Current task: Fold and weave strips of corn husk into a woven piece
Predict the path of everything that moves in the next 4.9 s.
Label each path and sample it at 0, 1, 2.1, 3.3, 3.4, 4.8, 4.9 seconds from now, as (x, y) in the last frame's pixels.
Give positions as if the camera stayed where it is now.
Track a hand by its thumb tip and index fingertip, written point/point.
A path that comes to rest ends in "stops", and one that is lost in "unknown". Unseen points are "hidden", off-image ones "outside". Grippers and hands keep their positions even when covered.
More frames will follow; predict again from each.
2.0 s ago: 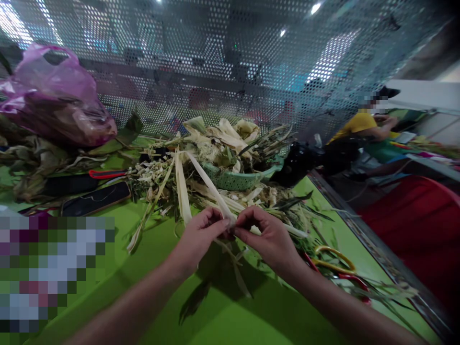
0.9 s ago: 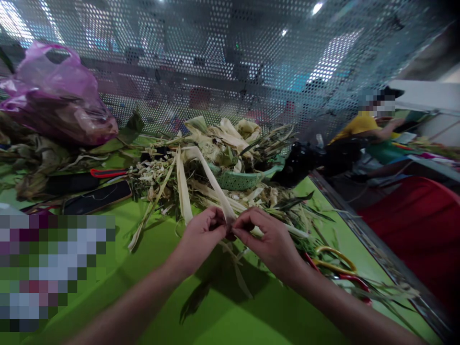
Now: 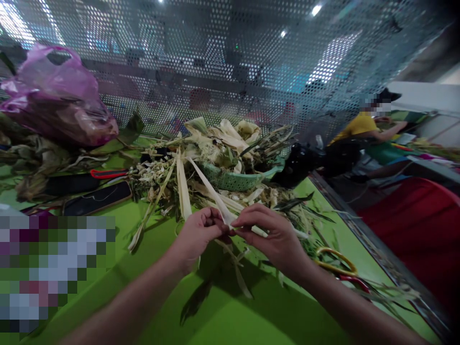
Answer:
pale corn husk strip: (214, 196) (227, 188) (225, 189) (247, 193) (249, 193) (229, 192) (229, 191)
left hand: (232, 228)/(225, 222) (234, 228)/(228, 228) (232, 226)/(229, 229) (232, 227)/(232, 233) (232, 226)/(232, 231) (229, 223)/(226, 231) (230, 225)/(226, 231)

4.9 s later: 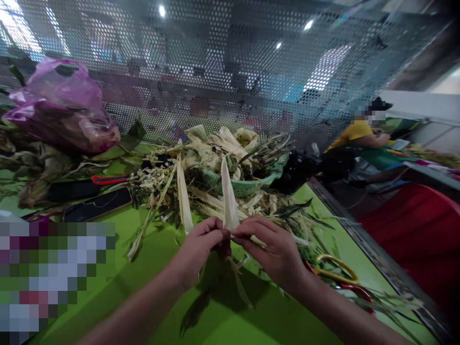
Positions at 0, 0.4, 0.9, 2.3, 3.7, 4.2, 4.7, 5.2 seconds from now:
pale corn husk strip: (229, 198) (220, 202) (219, 203) (222, 208) (221, 211) (226, 214) stops
left hand: (229, 232)/(226, 238) (233, 235)/(232, 235) (230, 232)/(229, 239) (232, 233)/(234, 236) (230, 231)/(231, 243) (234, 236)/(237, 241) (231, 232)/(231, 236) (231, 232)/(232, 239)

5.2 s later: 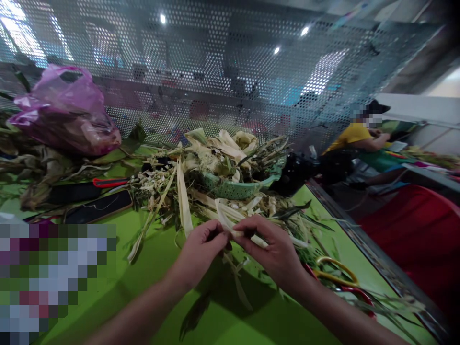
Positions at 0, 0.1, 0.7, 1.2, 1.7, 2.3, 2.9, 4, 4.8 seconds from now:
pale corn husk strip: (224, 219) (223, 219) (233, 225) (241, 234) (234, 238) (232, 222) (228, 222) (222, 211) (226, 225)
red and yellow scissors: (331, 280) (331, 280) (331, 280) (331, 280) (331, 280) (331, 280) (357, 306) (280, 293) (267, 278)
left hand: (231, 233)/(231, 241) (229, 231)/(229, 241) (235, 237)/(241, 234) (233, 237)/(231, 235) (233, 233)/(229, 236) (225, 231)/(225, 235) (224, 230)/(222, 232) (219, 220)/(218, 225) (226, 230)/(223, 236)
right hand: (239, 235)/(237, 232) (237, 237)/(236, 234) (239, 233)/(243, 230) (238, 233)/(243, 235) (234, 238)/(239, 236) (316, 253)/(308, 251) (364, 309)/(334, 260) (279, 295)/(262, 255) (258, 281)/(255, 267)

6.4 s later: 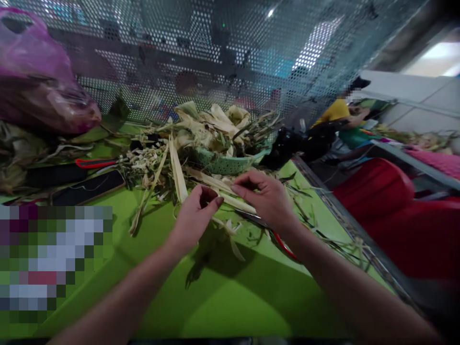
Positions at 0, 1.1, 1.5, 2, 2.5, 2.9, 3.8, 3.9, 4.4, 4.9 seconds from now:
woven corn husk piece: (227, 231) (222, 192) (219, 198) (221, 199) (222, 202) (219, 203) (218, 200) (217, 198) (222, 201) (221, 205)
left hand: (222, 200)/(220, 200) (218, 203)/(211, 202) (230, 206)/(228, 193) (229, 203)/(229, 195) (234, 205)/(230, 198) (233, 202)/(230, 199) (224, 197)/(220, 196) (225, 197)/(221, 196) (219, 190)/(218, 186) (226, 199)/(225, 201)
right hand: (233, 187)/(234, 189) (244, 183)/(243, 186) (236, 196)/(235, 198) (238, 196)/(236, 199) (239, 199)/(240, 204) (240, 201)/(237, 205) (228, 199)/(229, 194) (228, 196)/(229, 196) (235, 196)/(237, 200) (233, 199)/(234, 203)

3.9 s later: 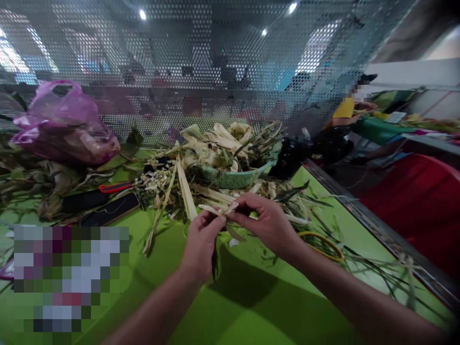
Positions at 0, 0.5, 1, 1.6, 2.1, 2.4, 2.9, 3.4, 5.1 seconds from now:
woven corn husk piece: (224, 216) (230, 218) (230, 222) (232, 224) (226, 214) (221, 213) (216, 214) (221, 216) (197, 211)
left hand: (229, 215)/(225, 215) (222, 209)/(222, 204) (230, 218)/(230, 220) (230, 219)/(232, 221) (222, 209)/(221, 209) (219, 209)/(215, 208) (214, 206)/(213, 208) (223, 213)/(221, 216) (202, 204)/(198, 204)
right hand: (232, 214)/(233, 214) (239, 214)/(242, 217) (238, 217)/(239, 220) (239, 218)/(240, 220) (231, 218)/(232, 209) (221, 222)/(227, 226) (231, 219)/(223, 215) (228, 221)/(229, 226) unknown

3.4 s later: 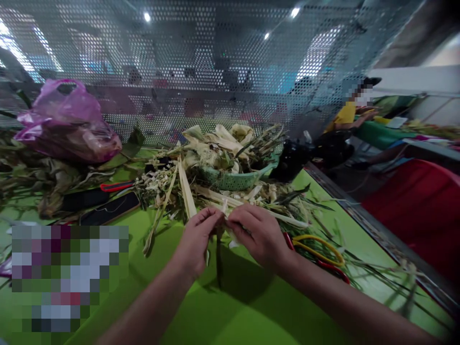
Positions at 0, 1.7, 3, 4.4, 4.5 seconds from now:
woven corn husk piece: (222, 217) (198, 212) (203, 210) (215, 214) (215, 214)
left hand: (224, 214)/(221, 217) (203, 205)/(199, 204) (208, 205)/(207, 206) (218, 210)/(215, 212) (219, 211)/(217, 213)

